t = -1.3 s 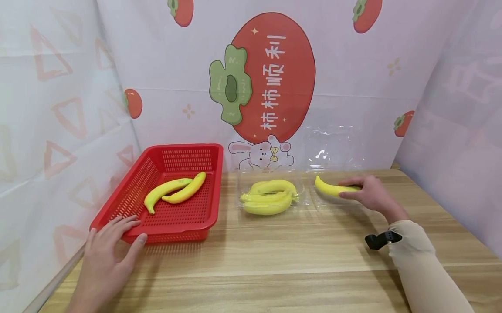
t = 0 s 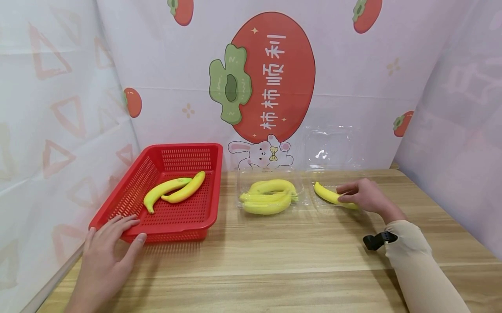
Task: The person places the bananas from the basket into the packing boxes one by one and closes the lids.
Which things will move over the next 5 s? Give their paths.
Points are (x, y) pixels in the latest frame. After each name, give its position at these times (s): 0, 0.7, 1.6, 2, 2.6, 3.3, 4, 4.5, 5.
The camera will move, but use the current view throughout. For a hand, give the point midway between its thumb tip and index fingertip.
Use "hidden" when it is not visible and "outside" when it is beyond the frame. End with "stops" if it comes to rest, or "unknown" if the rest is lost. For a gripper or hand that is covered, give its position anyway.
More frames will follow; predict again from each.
right hand: (338, 196) (340, 180) (343, 171) (342, 171) (340, 170) (335, 168) (322, 165) (310, 162) (294, 160)

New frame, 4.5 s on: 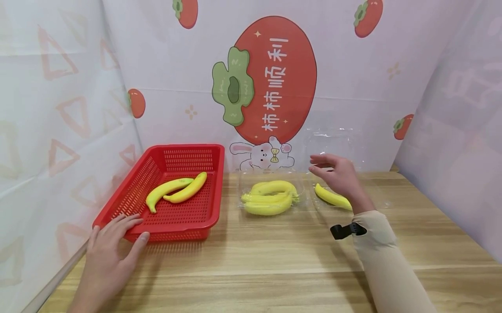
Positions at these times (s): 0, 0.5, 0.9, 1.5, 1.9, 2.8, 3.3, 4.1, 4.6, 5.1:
right hand: (311, 163) (295, 161) (284, 160) (264, 159) (252, 158) (228, 156) (212, 160) (189, 168) (182, 182) (181, 184)

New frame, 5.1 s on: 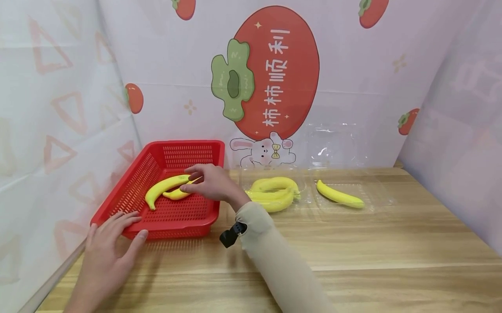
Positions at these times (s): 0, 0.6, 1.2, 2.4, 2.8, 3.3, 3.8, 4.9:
yellow banana: (180, 193) (180, 193) (180, 193) (180, 194) (180, 197) (184, 205) (179, 205) (168, 180)
right hand: (180, 182) (177, 178) (176, 183) (180, 203) (183, 201) (185, 209) (181, 212) (166, 180)

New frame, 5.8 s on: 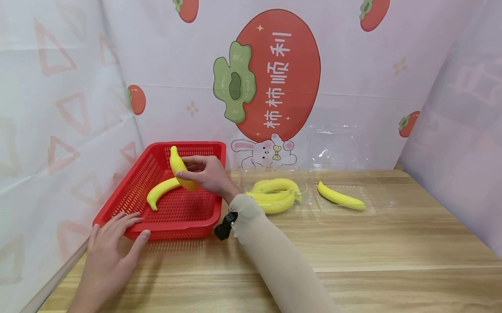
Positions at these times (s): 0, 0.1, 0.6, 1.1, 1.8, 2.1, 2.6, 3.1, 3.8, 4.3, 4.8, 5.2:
yellow banana: (180, 170) (181, 170) (180, 170) (181, 168) (187, 168) (193, 166) (199, 162) (209, 156) (238, 155) (261, 154) (286, 155) (306, 155)
right hand: (176, 168) (176, 168) (176, 167) (177, 166) (183, 168) (190, 166) (198, 161) (209, 155) (236, 153) (260, 152) (285, 151) (305, 150)

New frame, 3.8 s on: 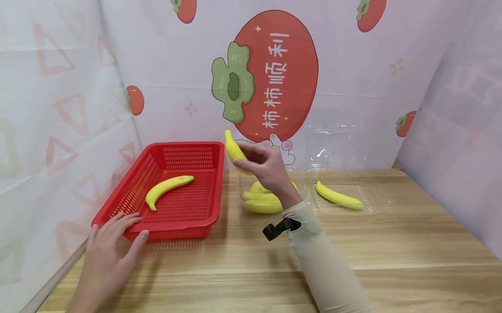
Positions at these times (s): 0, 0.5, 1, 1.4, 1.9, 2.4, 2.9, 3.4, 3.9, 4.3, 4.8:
yellow banana: (236, 155) (260, 154) (285, 154) (305, 154) (327, 155) (345, 152) (345, 154) (342, 167) (338, 181) (336, 187) (336, 193)
right hand: (234, 153) (258, 152) (283, 150) (303, 150) (326, 151) (345, 147) (345, 150) (340, 163) (334, 178) (333, 185) (333, 186)

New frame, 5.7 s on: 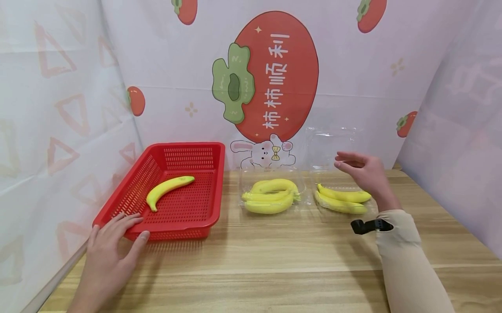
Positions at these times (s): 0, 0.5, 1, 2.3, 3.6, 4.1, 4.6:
right hand: (337, 159) (335, 159) (333, 160) (294, 152) (237, 153) (220, 154) (204, 159)

